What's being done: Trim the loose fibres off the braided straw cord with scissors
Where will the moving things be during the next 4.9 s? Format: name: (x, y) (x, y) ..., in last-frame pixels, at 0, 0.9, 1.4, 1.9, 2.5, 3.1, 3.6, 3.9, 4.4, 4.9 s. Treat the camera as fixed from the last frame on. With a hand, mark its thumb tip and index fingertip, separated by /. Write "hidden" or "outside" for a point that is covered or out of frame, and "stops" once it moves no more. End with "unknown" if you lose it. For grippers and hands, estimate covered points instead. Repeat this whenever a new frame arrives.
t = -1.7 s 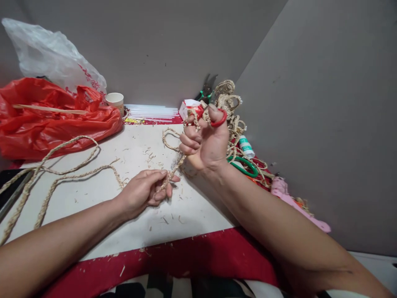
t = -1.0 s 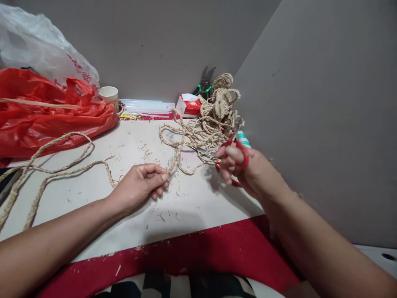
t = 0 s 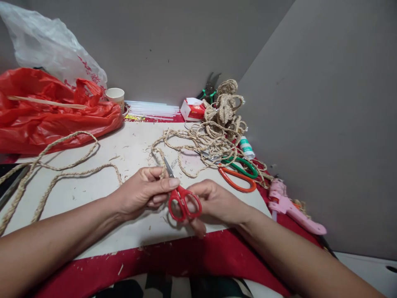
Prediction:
small red-handled scissors: (179, 195) (199, 185) (197, 200) (194, 202) (211, 201) (210, 196) (207, 198) (206, 197) (205, 194) (212, 198)
braided straw cord: (164, 173) (169, 176) (174, 181) (174, 182) (173, 170) (180, 176) (179, 175) (178, 175) stops
left hand: (181, 182)/(164, 194) (176, 183)/(181, 184) (177, 188)/(175, 183) (180, 190)/(172, 185) (174, 175)/(173, 174) (179, 181)/(180, 179) (181, 182)/(179, 181) (179, 180)/(177, 179) stops
right hand: (191, 199)/(186, 208) (186, 197)/(202, 207) (187, 214)/(209, 217) (187, 218)/(211, 219) (211, 213)/(224, 224) (221, 189)/(234, 224) (217, 191)/(233, 223) (215, 189)/(230, 219) (212, 188)/(225, 213) (225, 194)/(230, 223)

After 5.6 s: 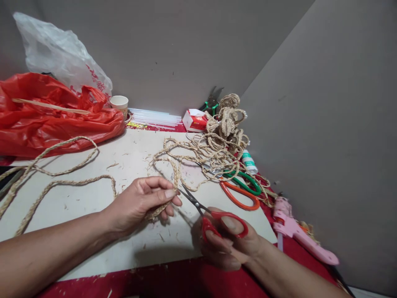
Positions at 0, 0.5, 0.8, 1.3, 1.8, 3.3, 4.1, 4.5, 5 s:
small red-handled scissors: (209, 215) (207, 216) (204, 216) (211, 219) (205, 219) (191, 216) (190, 217) (191, 221) (198, 216)
braided straw cord: (175, 186) (177, 191) (175, 190) (173, 189) (175, 190) (174, 197) (175, 199) (176, 202) (173, 192)
left hand: (177, 192)/(173, 195) (178, 197)/(174, 192) (178, 198)/(173, 194) (175, 194)/(171, 190) (177, 197)/(173, 190) (177, 193)/(174, 198) (179, 200)/(170, 198) (181, 203)/(170, 201) (173, 191)/(168, 189)
right hand: (222, 214)/(228, 247) (213, 207)/(230, 245) (212, 208)/(228, 244) (222, 220)/(233, 248) (213, 217)/(227, 247) (185, 228)/(203, 236) (190, 229)/(206, 238) (190, 231)/(207, 239) (191, 224)/(210, 239)

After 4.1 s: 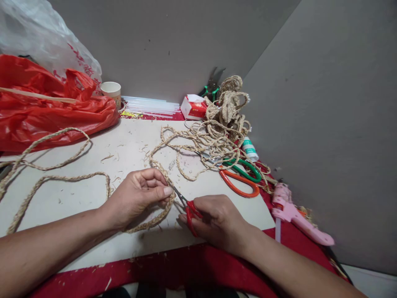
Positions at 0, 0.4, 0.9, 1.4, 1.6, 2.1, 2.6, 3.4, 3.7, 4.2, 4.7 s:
small red-handled scissors: (188, 207) (189, 210) (196, 205) (197, 210) (198, 199) (209, 185) (220, 170) (224, 168) (222, 193) (210, 214) (208, 208)
braided straw cord: (171, 190) (172, 193) (169, 183) (148, 167) (160, 173) (180, 197) (179, 190) (176, 188) (168, 176) (175, 184) (175, 185)
left hand: (175, 191)/(166, 189) (177, 194)/(166, 193) (168, 182)/(164, 180) (159, 171)/(146, 170) (164, 177)/(159, 179) (179, 199)/(181, 207) (181, 198)/(181, 200) (177, 190)/(174, 202) (170, 177)/(168, 181) (172, 185)/(176, 186) (172, 186)/(175, 187)
right hand: (188, 219)/(204, 226) (188, 220)/(205, 228) (189, 214)/(208, 228) (190, 221)/(207, 233) (185, 214)/(212, 221) (211, 187)/(192, 201) (219, 175)/(193, 177) (216, 170)/(194, 169) (217, 198)/(209, 218) (221, 208)/(227, 254) (216, 203)/(229, 244)

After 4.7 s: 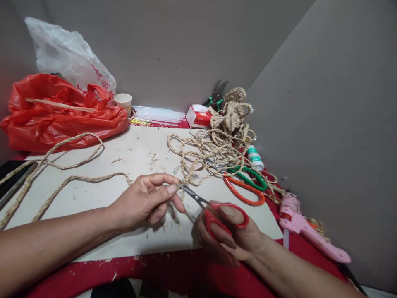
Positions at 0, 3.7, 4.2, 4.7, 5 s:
small red-handled scissors: (211, 209) (231, 178) (235, 176) (238, 175) (249, 171)
braided straw cord: (180, 185) (179, 192) (181, 188) (184, 182) (209, 153)
right hand: (218, 204)/(232, 246) (236, 172)/(209, 182) (241, 175)/(208, 182) (247, 174)/(212, 179) (256, 175)/(224, 177)

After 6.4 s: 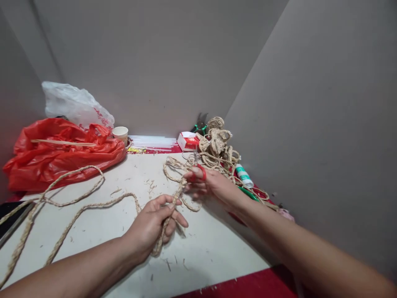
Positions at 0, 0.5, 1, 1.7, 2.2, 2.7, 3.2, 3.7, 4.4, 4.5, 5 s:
small red-handled scissors: (202, 171) (220, 231) (206, 239) (198, 232) (199, 238) (199, 236) (198, 234) (198, 234) (215, 208) (219, 204) (227, 196)
braided straw cord: (175, 199) (178, 201) (186, 202) (183, 210) (181, 215) (182, 212) (183, 215) (182, 215) (188, 211) (191, 214) (202, 229)
left hand: (178, 203)/(178, 204) (183, 204)/(185, 206) (184, 205)/(186, 205) (184, 209)/(184, 212) (184, 211)/(182, 213) (183, 210)/(181, 215) (185, 212)/(185, 216) (184, 212)/(183, 216) (188, 213)/(192, 212) (192, 216)/(193, 218) (202, 238)/(195, 243)
right hand: (193, 166)/(187, 175) (218, 236)/(205, 262) (197, 254)/(219, 267) (200, 242)/(213, 247) (205, 241)/(216, 253) (205, 240)/(216, 253) (201, 243)/(213, 247) (202, 240)/(215, 251) (205, 216)/(212, 230) (211, 209)/(204, 217) (226, 190)/(215, 204)

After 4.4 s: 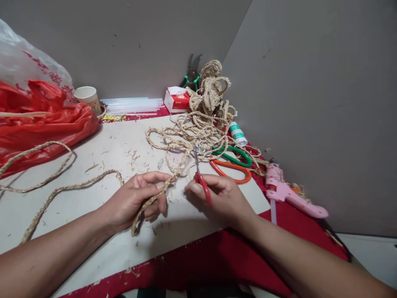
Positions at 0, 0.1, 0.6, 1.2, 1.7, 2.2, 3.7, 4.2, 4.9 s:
small red-handled scissors: (199, 175) (204, 170) (214, 160) (215, 158) (216, 160) (216, 160) (192, 209) (194, 207) (193, 203)
braided straw cord: (169, 182) (172, 185) (184, 199) (179, 192) (177, 193) (178, 195) (161, 180) (161, 184) (164, 184)
left hand: (168, 185)/(173, 183) (171, 188)/(175, 189) (183, 208)/(176, 213) (178, 200)/(176, 198) (174, 193)/(170, 205) (174, 197)/(172, 205) (163, 184)/(166, 181) (165, 185)/(166, 182) (167, 188)/(163, 183)
right hand: (187, 186)/(196, 197) (193, 177)/(187, 185) (212, 153)/(200, 170) (215, 153)/(206, 169) (218, 157)/(205, 172) (220, 159)/(208, 173) (198, 209)/(204, 242) (199, 203)/(205, 237) (195, 201)/(208, 227)

